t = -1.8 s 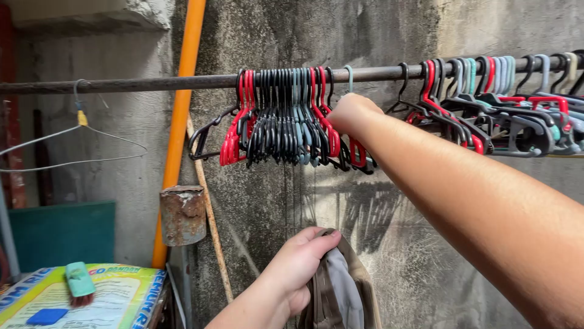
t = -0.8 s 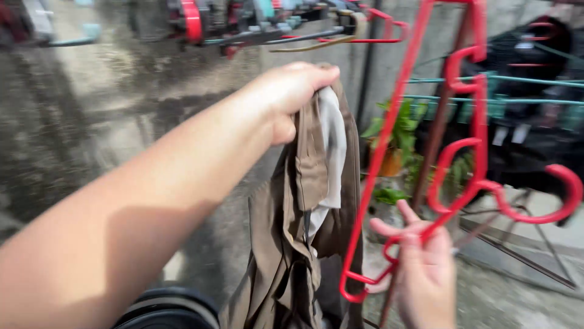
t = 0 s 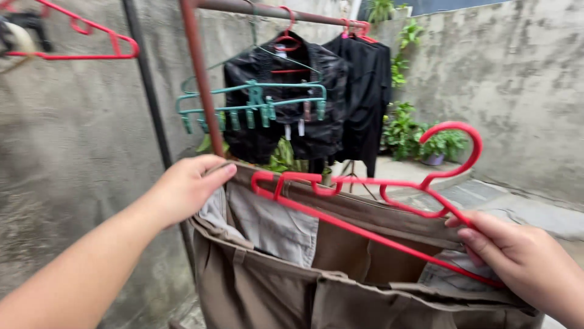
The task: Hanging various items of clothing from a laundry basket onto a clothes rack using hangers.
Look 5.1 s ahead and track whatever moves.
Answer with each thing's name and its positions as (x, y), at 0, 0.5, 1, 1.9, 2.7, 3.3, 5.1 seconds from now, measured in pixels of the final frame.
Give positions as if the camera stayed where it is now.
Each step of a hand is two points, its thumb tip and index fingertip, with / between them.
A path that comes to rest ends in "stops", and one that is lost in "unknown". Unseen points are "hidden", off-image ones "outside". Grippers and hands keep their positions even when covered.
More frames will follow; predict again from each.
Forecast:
khaki shorts: (351, 270) (416, 289) (552, 301) (417, 279) (420, 199) (413, 176) (416, 102)
red plastic hanger: (401, 210) (485, 261) (449, 249) (390, 237) (450, 133) (434, 111) (391, 43)
right hand: (462, 238)/(450, 225) (550, 292)/(551, 271) outside (531, 318)/(543, 308) (512, 185)/(519, 151) (526, 183)/(479, 170) (430, 44)/(447, 32)

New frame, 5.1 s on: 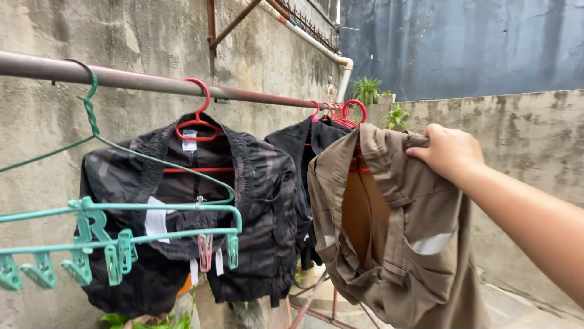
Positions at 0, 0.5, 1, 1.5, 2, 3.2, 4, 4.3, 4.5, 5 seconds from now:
khaki shorts: (397, 228) (330, 187) (343, 252) stops
red plastic hanger: (356, 146) (314, 113) (296, 124) hidden hidden hidden hidden hidden hidden hidden
right hand: (409, 151)/(429, 138) (339, 124)/(354, 118) (313, 143)/(324, 128) outside/(314, 327) outside outside outside outside outside (447, 321)/(442, 325)

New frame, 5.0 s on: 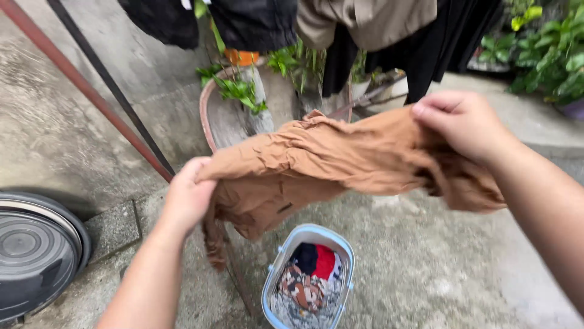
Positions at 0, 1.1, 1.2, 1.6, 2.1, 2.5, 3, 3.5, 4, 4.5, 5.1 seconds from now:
brown long-sleeved shirt: (338, 164) (244, 133) (233, 144) (208, 180) (179, 190) (58, 229) outside outside outside outside outside
left hand: (221, 177)/(223, 167) outside outside (7, 177)/(58, 155) (34, 223)/(15, 186) outside outside outside outside outside outside
right hand: (423, 105)/(418, 110) (283, 183)/(262, 197) (276, 187)/(247, 216) (244, 72)/(230, 83) outside outside outside outside outside outside unknown

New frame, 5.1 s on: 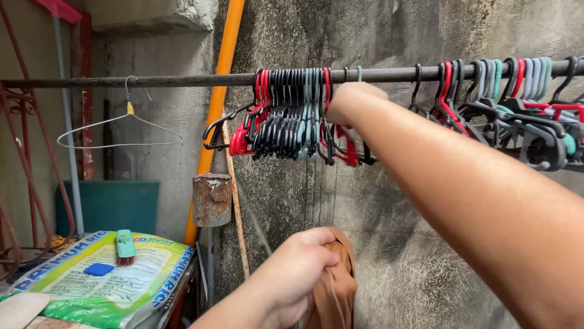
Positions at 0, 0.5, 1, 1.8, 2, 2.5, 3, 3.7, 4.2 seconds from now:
brown long-sleeved shirt: (333, 283) (357, 290) outside hidden hidden hidden hidden hidden hidden
red plastic hanger: (336, 123) (349, 91) outside hidden hidden hidden hidden hidden hidden
left hand: (337, 258)/(355, 246) (353, 257)/(368, 250) (483, 271)/(502, 269) unknown
right hand: (343, 120)/(347, 124) (379, 92)/(383, 89) outside unknown

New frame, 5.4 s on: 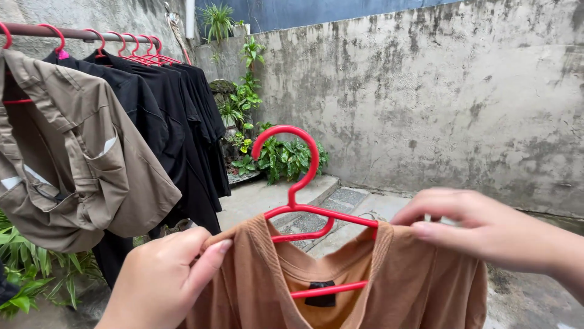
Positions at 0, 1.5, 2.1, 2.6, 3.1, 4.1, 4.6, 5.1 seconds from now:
brown long-sleeved shirt: (333, 283) (124, 179) (82, 178) (81, 204) (134, 243) (107, 268) (107, 268) hidden
red plastic hanger: (306, 228) (10, 52) outside hidden hidden hidden hidden hidden
left hand: (225, 243)/(208, 249) outside unknown
right hand: (425, 233)/(405, 219) (93, 47)/(122, 54) (26, 64)/(57, 69) (167, 195)/(161, 206) outside outside outside outside

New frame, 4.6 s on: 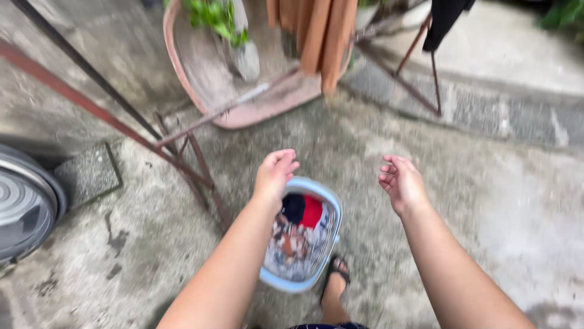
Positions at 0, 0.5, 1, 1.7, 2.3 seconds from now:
brown, white and black patterned garment: (292, 242) (292, 242) (282, 232) (276, 264) (287, 238)
left hand: (288, 158)/(291, 155) (226, 271)/(232, 268) (253, 271)/(258, 270) (267, 248)/(279, 257) (259, 232)/(267, 229)
right hand: (392, 165)/(385, 164) (324, 269)/(321, 267) (291, 246)/(300, 243) (293, 298)/(290, 298) (331, 279)/(330, 270)

